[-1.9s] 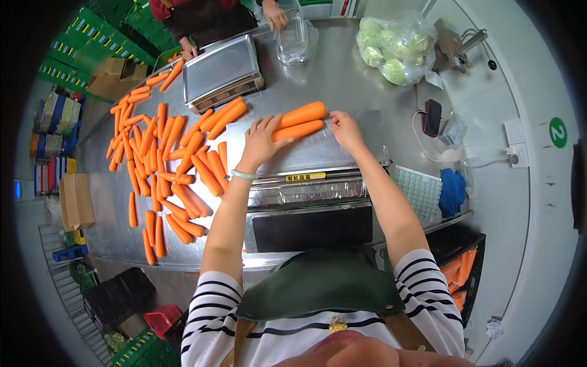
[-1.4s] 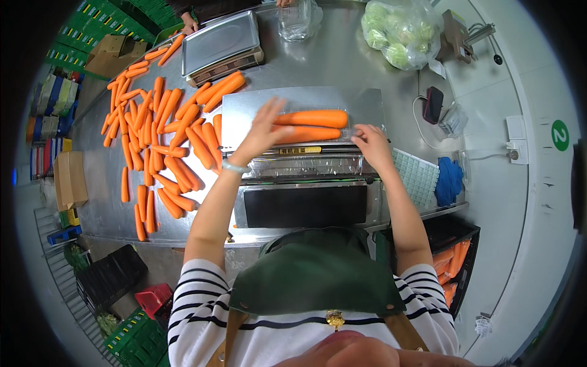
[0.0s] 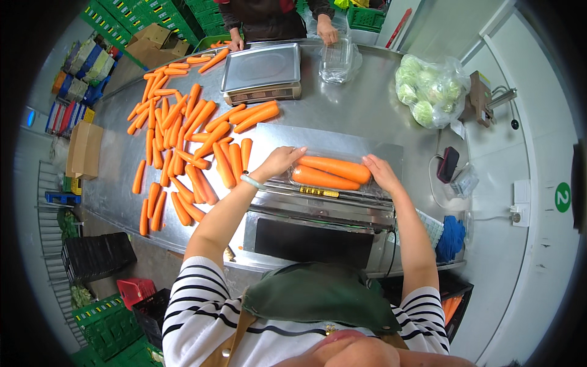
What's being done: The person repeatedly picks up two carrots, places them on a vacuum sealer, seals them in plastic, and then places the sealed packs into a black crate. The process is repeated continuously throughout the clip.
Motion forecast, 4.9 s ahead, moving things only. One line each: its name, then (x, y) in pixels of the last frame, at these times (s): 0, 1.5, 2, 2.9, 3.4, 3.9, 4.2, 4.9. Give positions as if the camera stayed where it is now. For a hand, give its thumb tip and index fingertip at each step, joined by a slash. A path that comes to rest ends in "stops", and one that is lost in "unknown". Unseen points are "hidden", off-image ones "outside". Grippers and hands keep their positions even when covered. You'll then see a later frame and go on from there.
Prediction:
clear tray of two carrots: (331, 172) (331, 266) (337, 329) (365, 238) (354, 242) (370, 265) (414, 334) (409, 323)
left hand: (305, 149)/(298, 161) (320, 240)/(324, 230) (344, 323)/(347, 315) (376, 231)/(390, 231) (368, 234)/(379, 234) (376, 254)/(382, 258) (394, 327)/(409, 306) (375, 283)/(377, 280)
right hand: (364, 158)/(366, 164) (355, 279)/(353, 268) (357, 296)/(350, 294) (422, 253)/(426, 254) (422, 238)/(420, 237) (392, 285)/(393, 270) (426, 338)/(425, 328) (424, 330)/(427, 334)

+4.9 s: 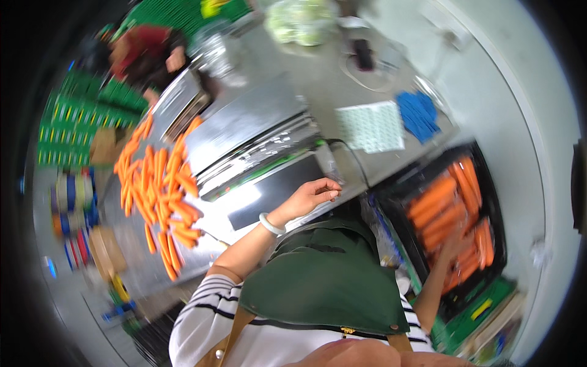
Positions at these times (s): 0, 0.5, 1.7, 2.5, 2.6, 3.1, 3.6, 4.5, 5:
clear tray of two carrots: (194, 130) (194, 130) (187, 123) (254, 125) (254, 125) (254, 125) (255, 127) (282, 190) (302, 208)
left hand: (335, 193)/(340, 190) (175, 169)/(178, 166) (173, 146)/(167, 139) (205, 174)/(204, 174) (216, 178)/(215, 183) (176, 132)/(181, 136) (225, 123)/(231, 134) (247, 198)/(243, 197) (260, 194)/(260, 187)
right hand: (464, 226)/(472, 228) (353, 151)/(349, 146) (211, 105)/(206, 98) (313, 116)/(313, 105) (311, 128)/(319, 126) (301, 68)/(298, 73) (273, 101)/(287, 105) (316, 170)/(319, 168) (350, 198)/(353, 196)

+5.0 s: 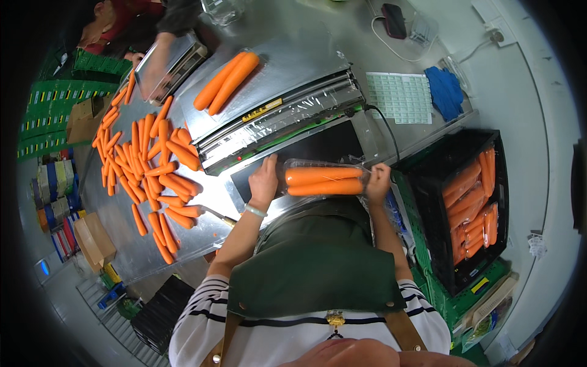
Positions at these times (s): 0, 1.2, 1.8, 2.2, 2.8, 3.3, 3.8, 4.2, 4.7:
clear tray of two carrots: (325, 180) (341, 140) (324, 134) (327, 137) (467, 222) (453, 223) (471, 231) stops
clear tray of two carrots: (226, 82) (226, 82) (226, 82) (226, 82) (226, 82) (226, 82) (228, 81) (262, 80) (265, 89)
left hand: (274, 165)/(274, 156) (302, 123)/(336, 120) (321, 104)/(353, 103) (334, 109)/(362, 112) (432, 198)/(437, 176) (389, 159)/(390, 161) (223, 98)/(194, 88) (254, 100)/(237, 76) (205, 147)/(204, 154)
right hand: (372, 168)/(376, 166) (385, 175)/(379, 149) (425, 114)/(425, 112) (352, 139)/(354, 144) (480, 227)/(472, 216) (456, 230)/(458, 228) (454, 160)/(454, 152) (307, 94)/(301, 74) (339, 81)/(348, 74)

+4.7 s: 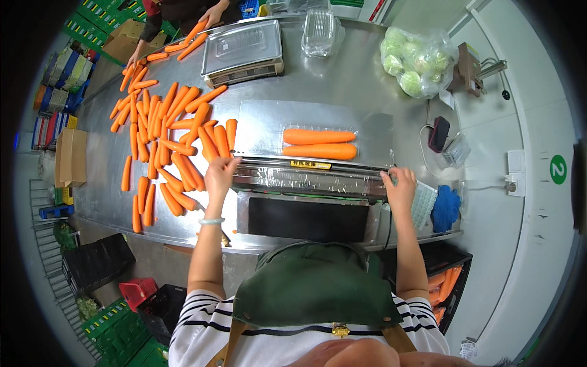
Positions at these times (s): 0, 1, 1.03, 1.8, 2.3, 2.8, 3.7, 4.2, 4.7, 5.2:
clear tray of two carrots: (319, 144) (329, 150) (326, 147) (315, 220) (320, 237) (329, 255) (361, 221) (353, 204) (354, 213) (410, 301)
left hand: (240, 161)/(234, 165) (304, 123)/(299, 133) (302, 123)/(297, 133) (289, 199)/(279, 202) (269, 210)/(264, 207) (326, 228)/(331, 215) (347, 193)/(369, 194) (365, 180)/(380, 180) (366, 183)/(382, 196) (406, 291)/(416, 275)
right hand: (379, 174)/(388, 171) (356, 132)/(361, 141) (356, 131)/(361, 139) (349, 204)/(353, 210) (376, 240)/(380, 238) (347, 255)/(334, 245) (387, 251)/(389, 231) (419, 214)/(420, 215) (366, 219)/(371, 223) (424, 314)/(421, 303)

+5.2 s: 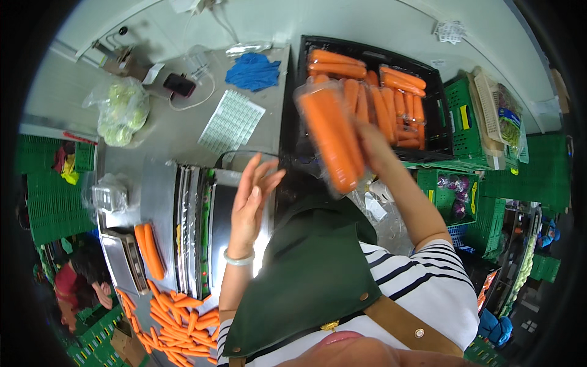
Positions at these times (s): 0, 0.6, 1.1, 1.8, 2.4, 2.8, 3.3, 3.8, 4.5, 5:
clear tray of two carrots: (332, 136) (414, 121) hidden hidden hidden hidden hidden hidden (406, 116) (406, 116)
clear tray of two carrots: (150, 250) (150, 250) (148, 241) (160, 234) (160, 234) (160, 234) (164, 234) (222, 245) (248, 233) (257, 254)
left hand: (258, 186)/(259, 156) (193, 221)/(197, 216) (163, 250)/(148, 253) (178, 288)/(182, 287) (193, 264)/(194, 266) (131, 278)/(135, 276) (155, 245)/(167, 249) (205, 262)/(225, 265) (227, 270)/(222, 271) (232, 255)/(226, 243)
right hand: (352, 116)/(338, 118) (417, 117)/(420, 114) (290, 120)/(284, 115) (170, 189)/(153, 176) (196, 185)/(198, 178) (125, 174)/(128, 179) (157, 204)/(160, 195) (212, 209)/(224, 202) (265, 174)/(265, 171) (257, 247)/(249, 253)

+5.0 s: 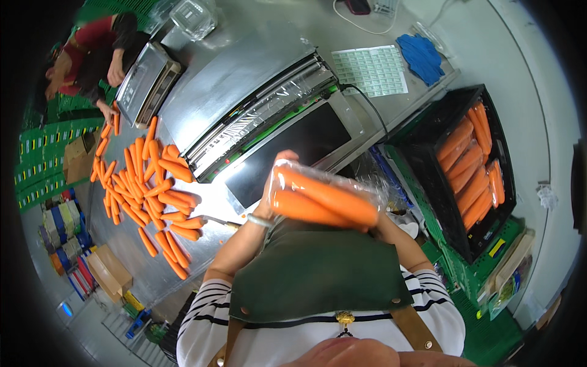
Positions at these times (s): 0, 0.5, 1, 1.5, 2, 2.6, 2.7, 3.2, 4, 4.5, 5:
clear tray of two carrots: (479, 208) (479, 208) (479, 208) (479, 208) (479, 208) (479, 208) (479, 208) (479, 208) (460, 200) (445, 188) (445, 188)
clear tray of two carrots: (325, 197) (317, 210) (272, 126) (286, 123) (294, 118) (487, 229) (481, 229) (453, 212) (450, 209) (439, 201) (439, 201)
left hand: (293, 174)/(293, 156) (334, 203)/(339, 175) (287, 99)/(310, 89) (296, 95)/(315, 90) (302, 89)/(324, 89) (375, 131)/(377, 132) (391, 137)/(393, 139) (449, 170)/(449, 169) (469, 215)/(480, 214) (444, 103)/(436, 90) (452, 86)/(442, 90)
right hand: (328, 191)/(308, 187) (367, 217)/(361, 189) (395, 66)/(396, 65) (391, 73)/(394, 72) (344, 114)/(345, 107) (505, 239)/(501, 232) (499, 237)/(494, 231) (473, 217)/(471, 217) (470, 215)/(479, 221) (485, 228)/(489, 230) (482, 235)/(479, 233)

